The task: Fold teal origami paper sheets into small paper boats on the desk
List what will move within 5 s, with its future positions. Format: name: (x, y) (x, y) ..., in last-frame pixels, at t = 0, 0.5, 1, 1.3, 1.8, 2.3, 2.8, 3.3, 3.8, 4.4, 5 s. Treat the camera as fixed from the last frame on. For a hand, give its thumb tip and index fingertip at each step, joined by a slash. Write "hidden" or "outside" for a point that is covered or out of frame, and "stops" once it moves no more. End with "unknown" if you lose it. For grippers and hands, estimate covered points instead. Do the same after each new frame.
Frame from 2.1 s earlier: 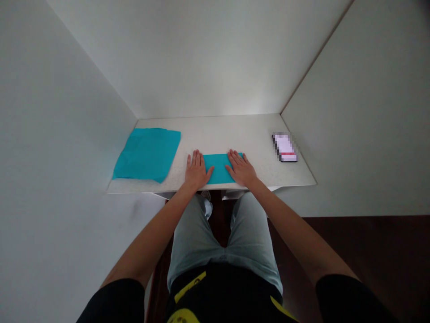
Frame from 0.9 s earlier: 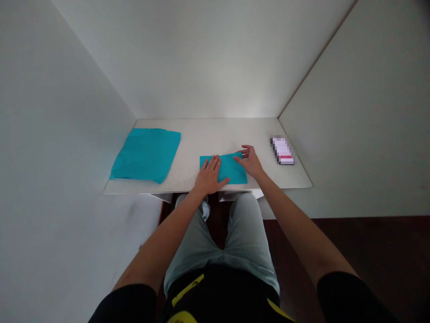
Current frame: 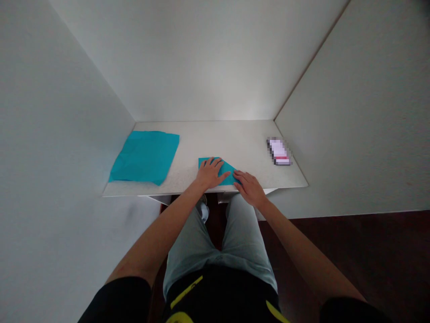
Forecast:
folded teal origami paper: (222, 172) (218, 173) (220, 174) (218, 173) (218, 174) (217, 174) (222, 177) (222, 176) (226, 178) (224, 178) (223, 182)
left hand: (228, 172)/(225, 162) (209, 166)/(202, 156) (227, 186)/(221, 172) (229, 188)/(224, 172) (226, 190)/(215, 172) (223, 193)/(215, 174) (211, 191)/(213, 183) (210, 183)/(212, 180) (219, 186)/(227, 179) (217, 195)/(214, 175) (205, 187)/(205, 188)
right hand: (235, 183)/(231, 176) (229, 172)/(224, 164) (227, 173)/(223, 164) (226, 170)/(221, 162) (216, 172)/(214, 160) (218, 179)/(217, 163) (236, 189)/(233, 179) (239, 182)/(235, 179) (238, 174)/(235, 172) (235, 191)/(236, 173) (244, 183)/(242, 184)

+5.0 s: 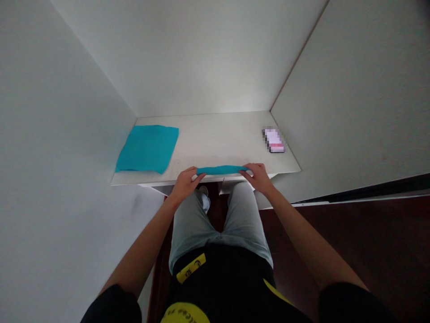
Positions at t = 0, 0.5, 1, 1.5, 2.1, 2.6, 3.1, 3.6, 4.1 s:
folded teal origami paper: (221, 170) (220, 163) (220, 164) (222, 167) (220, 170) (214, 164) (213, 163) (214, 163) (216, 166)
left hand: (204, 174)/(204, 176) (204, 163)/(201, 162) (210, 177)/(212, 169) (209, 173)/(210, 173) (210, 173)/(210, 166) (206, 166)/(203, 155) (210, 169)/(203, 155) (211, 170)/(203, 155) (200, 161)/(201, 162)
right hand: (240, 170)/(239, 171) (235, 159)/(238, 161) (218, 177)/(213, 168) (219, 189)/(215, 171) (212, 195)/(211, 170) (231, 177)/(227, 174) (226, 168)/(226, 169) (225, 174)/(223, 171) (231, 164)/(232, 154)

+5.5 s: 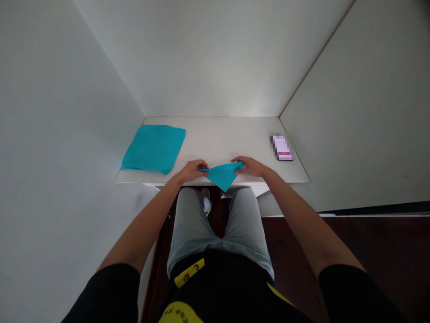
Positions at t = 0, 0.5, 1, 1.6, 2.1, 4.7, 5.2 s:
folded teal origami paper: (223, 174) (223, 175) (225, 172) (225, 174) (222, 165) stops
left hand: (207, 174)/(207, 169) (202, 176)/(208, 174) (211, 184)/(211, 175) (210, 182)/(212, 175) (205, 168)/(206, 167) unknown
right hand: (235, 172)/(230, 161) (240, 171)/(236, 170) (212, 181)/(209, 169) (233, 185)/(237, 166) (238, 171)/(239, 171) (230, 186)/(230, 169) (230, 186)/(230, 170)

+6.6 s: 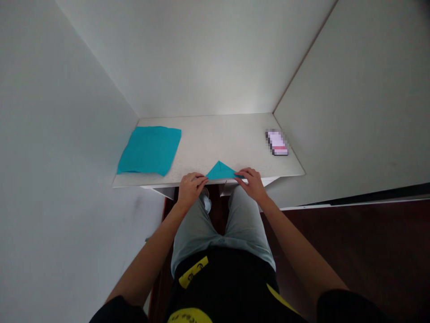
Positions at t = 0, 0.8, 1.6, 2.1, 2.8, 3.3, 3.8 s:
folded teal origami paper: (220, 172) (223, 169) (227, 160) (227, 161) (224, 166) (222, 171) (227, 167)
left hand: (206, 180)/(208, 179) (221, 175)/(212, 164) (220, 171)/(223, 167) (219, 171)/(220, 163) (214, 163)/(221, 157) (216, 169)/(218, 160) (224, 176)/(217, 156)
right hand: (235, 178)/(233, 174) (230, 163)/(234, 162) (227, 160)/(236, 151) (229, 162)/(228, 160) (235, 163)/(225, 157) (232, 177)/(225, 165) (234, 171)/(236, 165)

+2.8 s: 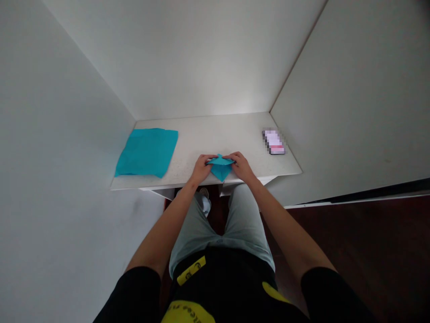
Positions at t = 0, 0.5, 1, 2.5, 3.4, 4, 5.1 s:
left hand: (211, 163)/(217, 156) (212, 169)/(215, 160) (221, 176)/(213, 156) (217, 174)/(222, 164) (211, 170)/(211, 170) (209, 174)/(211, 172) (222, 182)/(224, 166)
right hand: (232, 163)/(222, 157) (229, 177)/(222, 164) (231, 171)/(233, 165) (231, 179)/(230, 172) (230, 168)/(230, 169) (232, 173)/(228, 171) (217, 177)/(216, 163)

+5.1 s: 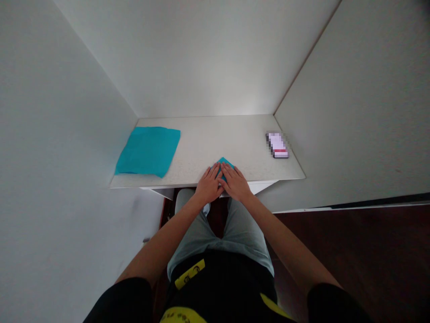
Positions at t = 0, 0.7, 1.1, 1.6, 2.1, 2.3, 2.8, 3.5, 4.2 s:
left hand: (224, 185)/(226, 168) (214, 172)/(213, 172) (212, 166)/(212, 164) (214, 179)/(220, 170) (218, 183)/(219, 169) (219, 183)/(219, 168) (219, 170)/(219, 172) (219, 164)/(217, 158) (221, 166)/(220, 164)
right hand: (219, 180)/(218, 165) (237, 171)/(236, 171) (233, 165)/(233, 164) (238, 165)/(233, 167) (227, 180)/(228, 165) (234, 181)/(234, 166) (234, 178)/(237, 165) (227, 168)/(226, 155) (224, 168)/(224, 160)

